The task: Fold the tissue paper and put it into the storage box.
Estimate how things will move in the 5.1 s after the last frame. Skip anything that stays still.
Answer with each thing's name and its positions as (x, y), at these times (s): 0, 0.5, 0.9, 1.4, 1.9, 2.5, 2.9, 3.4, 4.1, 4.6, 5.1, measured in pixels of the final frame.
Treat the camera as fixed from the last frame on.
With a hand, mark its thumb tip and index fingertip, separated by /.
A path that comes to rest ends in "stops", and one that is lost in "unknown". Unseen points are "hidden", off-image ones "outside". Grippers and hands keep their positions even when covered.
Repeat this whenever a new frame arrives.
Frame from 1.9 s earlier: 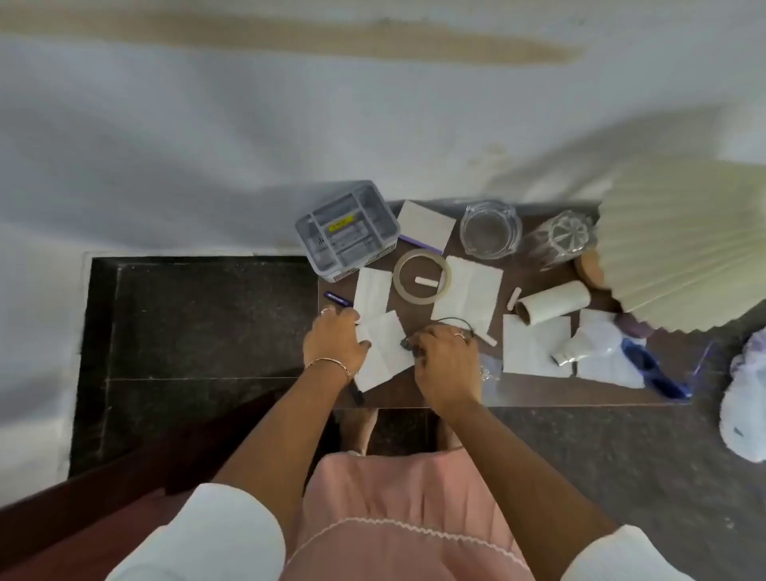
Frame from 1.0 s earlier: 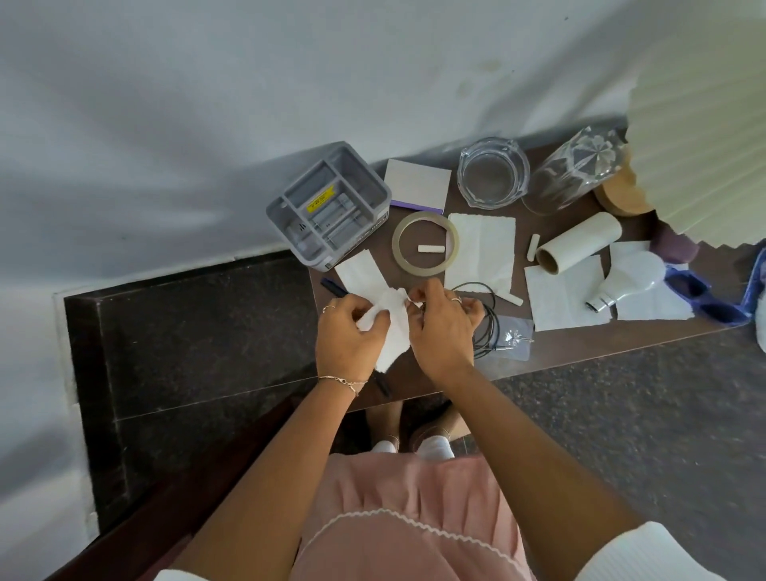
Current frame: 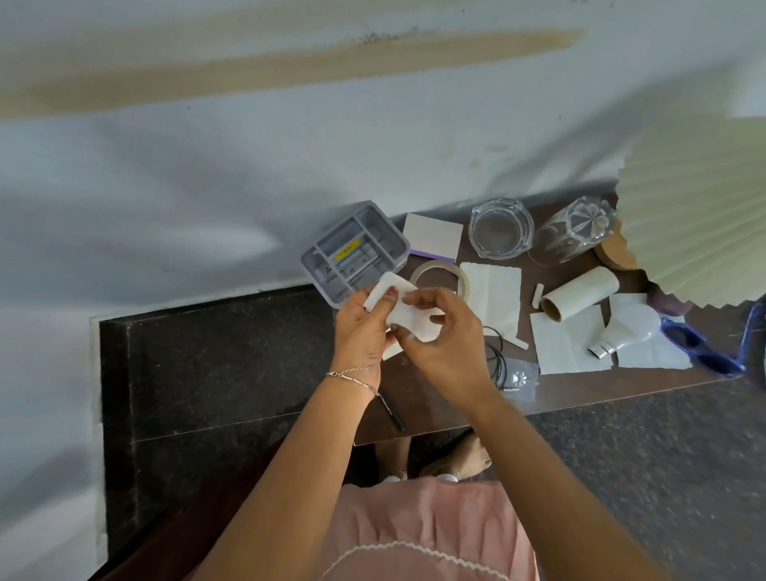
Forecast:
white tissue sheet: (405, 307) (353, 220) (327, 221) (328, 223) (338, 231) stops
small white tissue sheet: (380, 318) (380, 318) (380, 318) (380, 318) (380, 318) (380, 318) (381, 324) (378, 319) (391, 321) (336, 233) (336, 224)
left hand: (396, 290)/(394, 281) (356, 232)/(351, 202) (322, 220)/(316, 207) (327, 218)/(319, 207) (331, 228)/(329, 211) (371, 305)/(368, 304) (368, 329)/(361, 307) (374, 324)/(369, 313) (398, 326)/(372, 263) (329, 234)/(323, 231) (322, 224)/(320, 214)
right hand: (395, 329)/(406, 300) (376, 240)/(371, 236) (357, 225)/(345, 214) (362, 224)/(353, 219) (367, 232)/(360, 217) (423, 319)/(423, 306) (401, 322)/(408, 316) (389, 323)/(394, 319) (398, 320)/(412, 303) (365, 237)/(357, 227) (361, 223)/(354, 213)

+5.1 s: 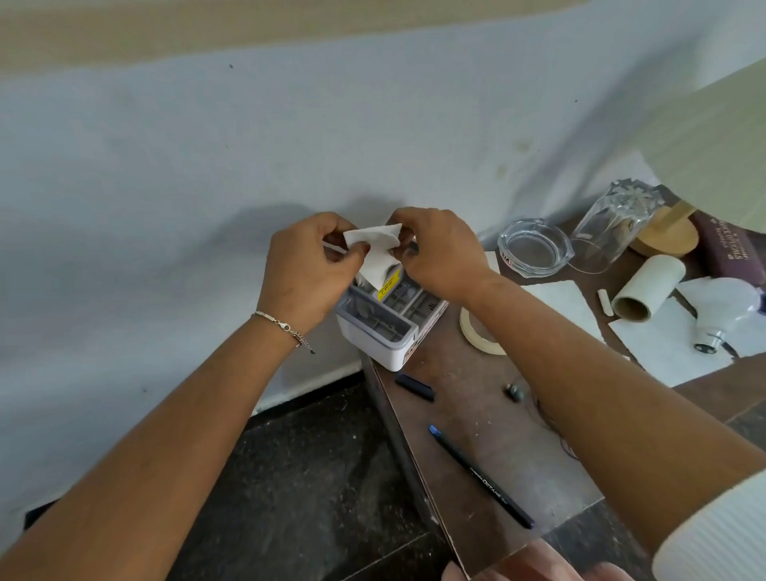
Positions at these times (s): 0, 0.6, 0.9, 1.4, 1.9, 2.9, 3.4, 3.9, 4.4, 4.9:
white tissue sheet: (565, 307) (565, 307) (565, 307) (565, 307) (565, 307) (565, 307) (552, 316) (558, 312) (601, 281) (558, 284)
gray compartment storage box: (390, 311) (390, 311) (390, 311) (393, 298) (398, 288) (404, 293) stops
left hand: (363, 243)/(359, 234) (370, 245)/(362, 241) (379, 261)/(367, 253) (385, 313)/(360, 313) (358, 293)/(359, 273) (531, 315)/(539, 286) (541, 341)/(522, 283) (536, 340)/(519, 285) (572, 307)/(532, 264) (568, 283)/(552, 260)
right hand: (401, 247)/(390, 239) (398, 246)/(385, 237) (397, 255)/(383, 234) (448, 259)/(447, 242) (465, 265)/(458, 255) (602, 333)/(609, 307) (571, 324)/(589, 293) (578, 310)/(592, 294) (612, 281)/(635, 270) (582, 274)/(591, 273)

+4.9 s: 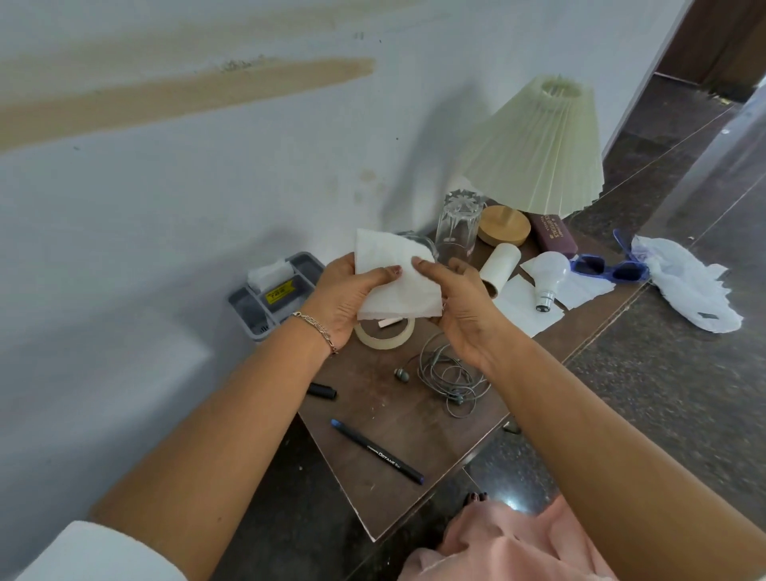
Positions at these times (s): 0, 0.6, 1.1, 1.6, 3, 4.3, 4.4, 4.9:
white tissue sheet: (396, 276) (359, 302) (282, 264) (271, 262) (282, 287) stops
white tissue sheet: (524, 308) (524, 308) (524, 308) (524, 308) (524, 308) (499, 299) (503, 299) (515, 297)
left hand: (401, 274)/(394, 259) (349, 287)/(364, 292) (280, 258)/(294, 246) (268, 266)/(263, 259) (409, 287)/(414, 266) (479, 307)/(488, 270) (479, 307)/(488, 269) (501, 288)/(480, 270)
right hand: (405, 264)/(430, 264) (362, 285)/(373, 272) (296, 284)/(305, 242) (301, 272)/(291, 266) (454, 281)/(455, 271) (526, 313)/(520, 308) (530, 310)/(525, 306) (533, 294)/(530, 289)

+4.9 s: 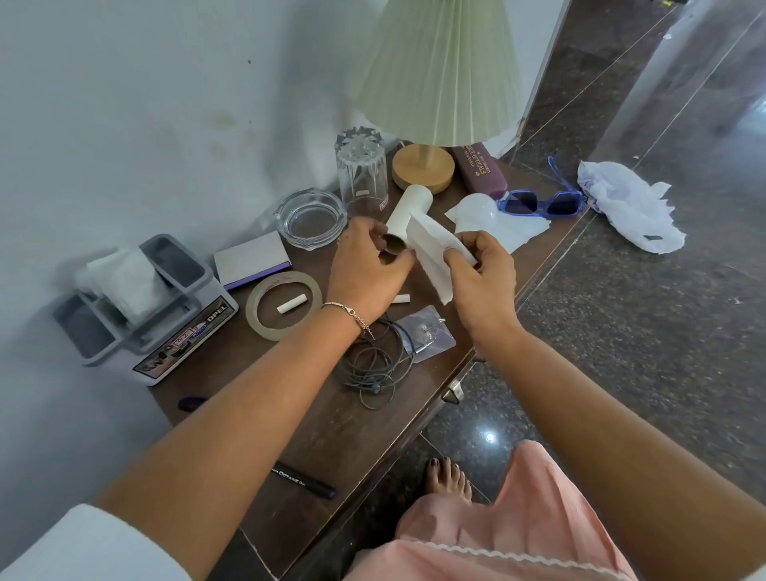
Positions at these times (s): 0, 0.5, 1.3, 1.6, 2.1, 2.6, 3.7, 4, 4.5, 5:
white tissue sheet: (438, 253) (356, 247) (158, 251) (136, 270) (139, 280) (132, 279) (131, 287) stops
left hand: (412, 246)/(386, 227) (338, 242)/(349, 247) (99, 244)/(97, 233) (82, 271)/(65, 256) (80, 275)/(83, 265) (76, 269)/(71, 259) (173, 227)/(175, 219) (340, 237)/(342, 220) (470, 241)/(457, 211) (469, 243)/(453, 204)
right hand: (450, 248)/(446, 243) (362, 245)/(363, 245) (161, 268)/(160, 251) (151, 272)/(152, 267) (155, 286)/(147, 262) (161, 281)/(149, 255) (247, 254)/(243, 233) (396, 245)/(393, 223) (487, 250)/(508, 222) (491, 246)/(502, 223)

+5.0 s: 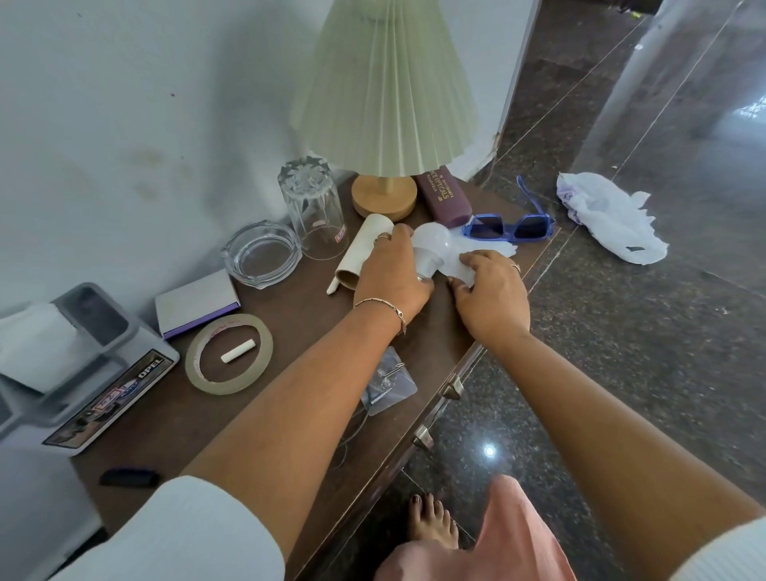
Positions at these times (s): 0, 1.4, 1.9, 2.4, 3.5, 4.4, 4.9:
white tissue sheet: (474, 253) (451, 247) (379, 263) (233, 318) outside (72, 363) (72, 363)
gray compartment storage box: (72, 371) (72, 371) (72, 371) (72, 371) (72, 371) (46, 374) (52, 368)
white light bulb: (430, 248) (397, 264) (393, 269) (388, 273) stops
left hand: (431, 275)/(411, 233) (411, 290)/(378, 225) (374, 251)/(387, 259) (214, 315)/(222, 300) outside (12, 400)/(7, 406) (8, 406)/(12, 393)
right hand: (456, 276)/(467, 250) (487, 242)/(482, 240) (421, 270)/(412, 267) (215, 329)/(246, 309) (55, 353)/(49, 328) (156, 330)/(178, 284) (137, 362)/(133, 326)

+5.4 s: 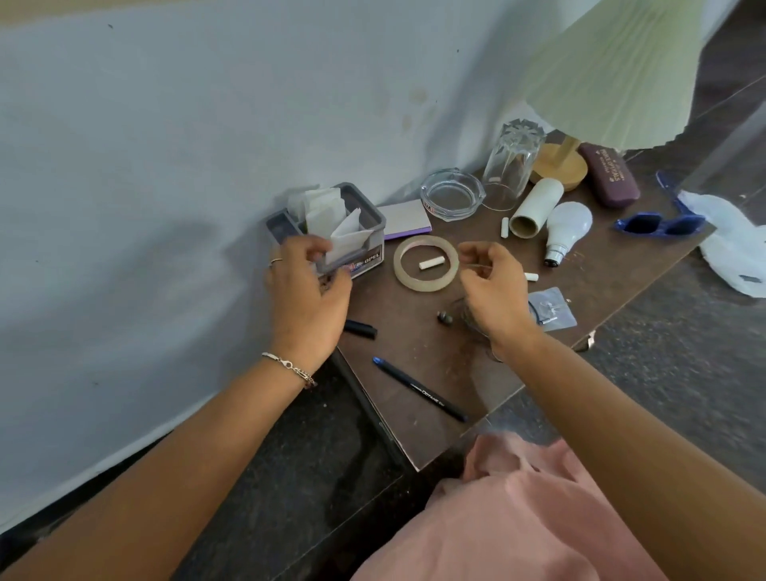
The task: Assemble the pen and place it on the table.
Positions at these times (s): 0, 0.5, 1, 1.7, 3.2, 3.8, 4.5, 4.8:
black pen with blue end: (419, 388) (414, 385) (417, 328) (431, 304) (414, 313) (408, 319) (385, 317) (394, 318)
black pen cap: (359, 328) (357, 329) (356, 315) (358, 322) (370, 313) (362, 319) (349, 313) (350, 309)
left hand: (341, 268)/(331, 244) (360, 336)/(367, 313) (359, 319)/(362, 309) (359, 324)/(369, 313) (374, 314)/(377, 303) (368, 315)/(373, 311) (355, 307)/(358, 302) (352, 305)/(350, 295)
right hand: (467, 271)/(459, 247) (389, 384)/(399, 359) (415, 308)/(418, 304) (453, 280)/(455, 271) (404, 314)/(396, 303) (438, 266)/(411, 308) (388, 303)/(391, 312) (415, 323)/(406, 316)

